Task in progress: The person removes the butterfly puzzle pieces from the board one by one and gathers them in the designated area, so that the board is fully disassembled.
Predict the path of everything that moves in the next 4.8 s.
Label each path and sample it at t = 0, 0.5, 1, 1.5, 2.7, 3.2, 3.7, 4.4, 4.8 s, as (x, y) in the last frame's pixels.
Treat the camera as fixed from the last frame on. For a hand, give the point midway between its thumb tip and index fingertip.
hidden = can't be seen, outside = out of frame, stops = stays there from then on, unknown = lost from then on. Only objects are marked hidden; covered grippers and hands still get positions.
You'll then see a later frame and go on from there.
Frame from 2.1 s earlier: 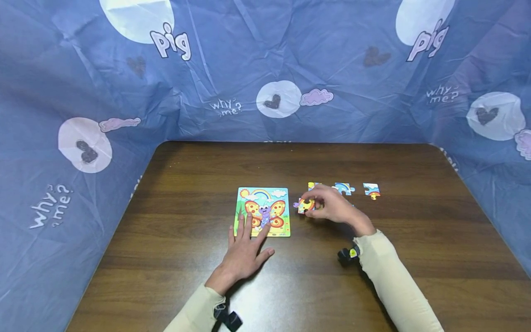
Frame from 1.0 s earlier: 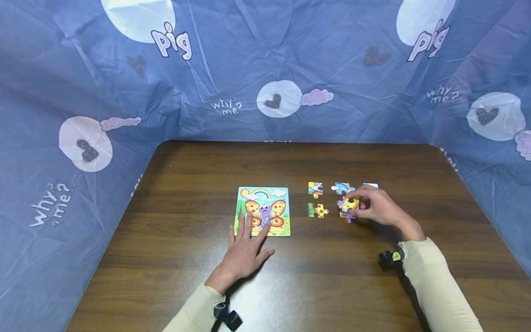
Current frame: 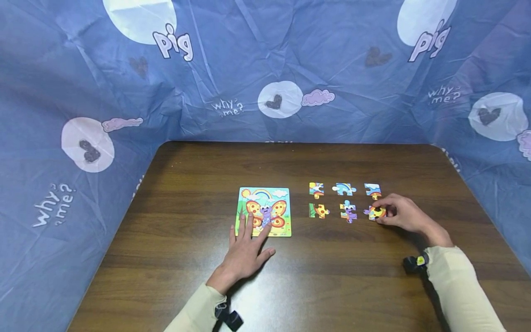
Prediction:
right hand: (366, 211) (367, 211) (368, 210) (368, 206) (317, 190) (264, 202) (247, 215) (244, 219) (244, 218)

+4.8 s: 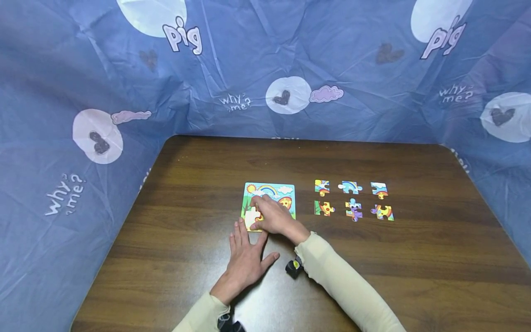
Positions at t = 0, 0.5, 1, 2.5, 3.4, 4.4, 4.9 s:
green corner puzzle piece: (253, 218) (252, 218) (256, 216) (309, 210) (324, 227) stops
right hand: (249, 214) (249, 216) (252, 214) (301, 207) (316, 223) unknown

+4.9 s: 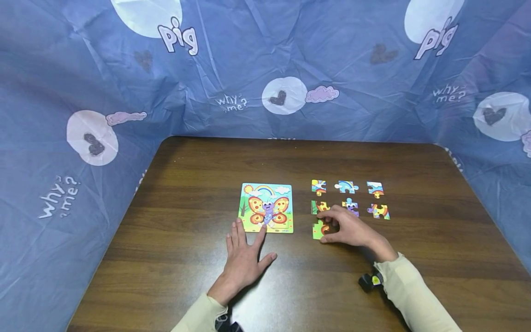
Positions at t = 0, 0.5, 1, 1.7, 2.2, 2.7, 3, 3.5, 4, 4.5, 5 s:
right hand: (313, 226) (306, 212) (281, 204) (270, 205) (263, 211) (260, 217) stops

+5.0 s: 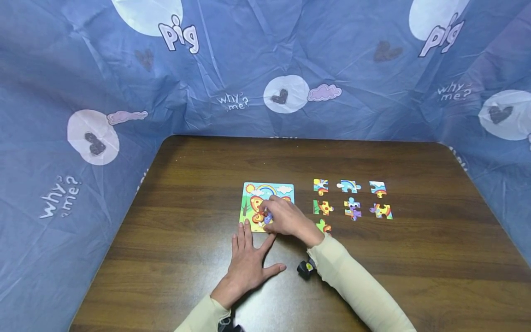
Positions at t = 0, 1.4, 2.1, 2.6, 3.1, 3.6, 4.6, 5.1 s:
butterfly lower-body puzzle piece: (269, 220) (272, 216) (299, 214) (323, 215) (343, 221) (353, 228) (355, 234) (355, 234)
right hand: (261, 217) (267, 217) (291, 213) (314, 214) (332, 219) (341, 227) stops

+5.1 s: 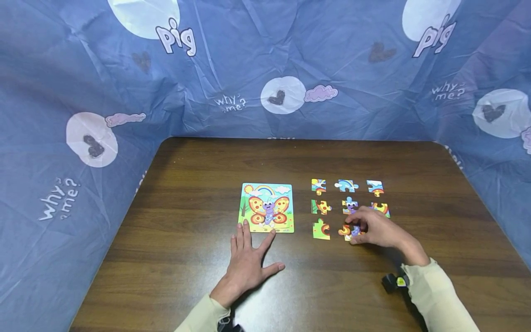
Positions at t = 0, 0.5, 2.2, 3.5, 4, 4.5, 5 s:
right hand: (341, 229) (331, 210) (276, 216) (274, 223) stops

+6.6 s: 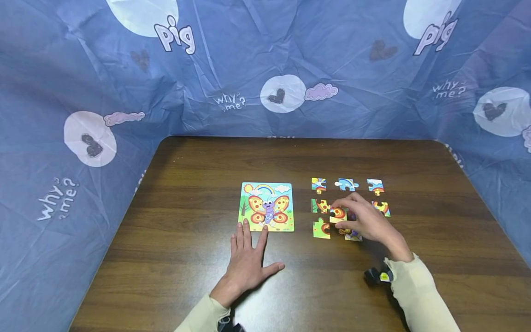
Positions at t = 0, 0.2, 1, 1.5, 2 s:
corner puzzle piece with orange wing spot: (339, 215) (348, 216) (381, 226) (384, 233) (384, 235)
right hand: (328, 214) (337, 215) (368, 224) (371, 231) (371, 233)

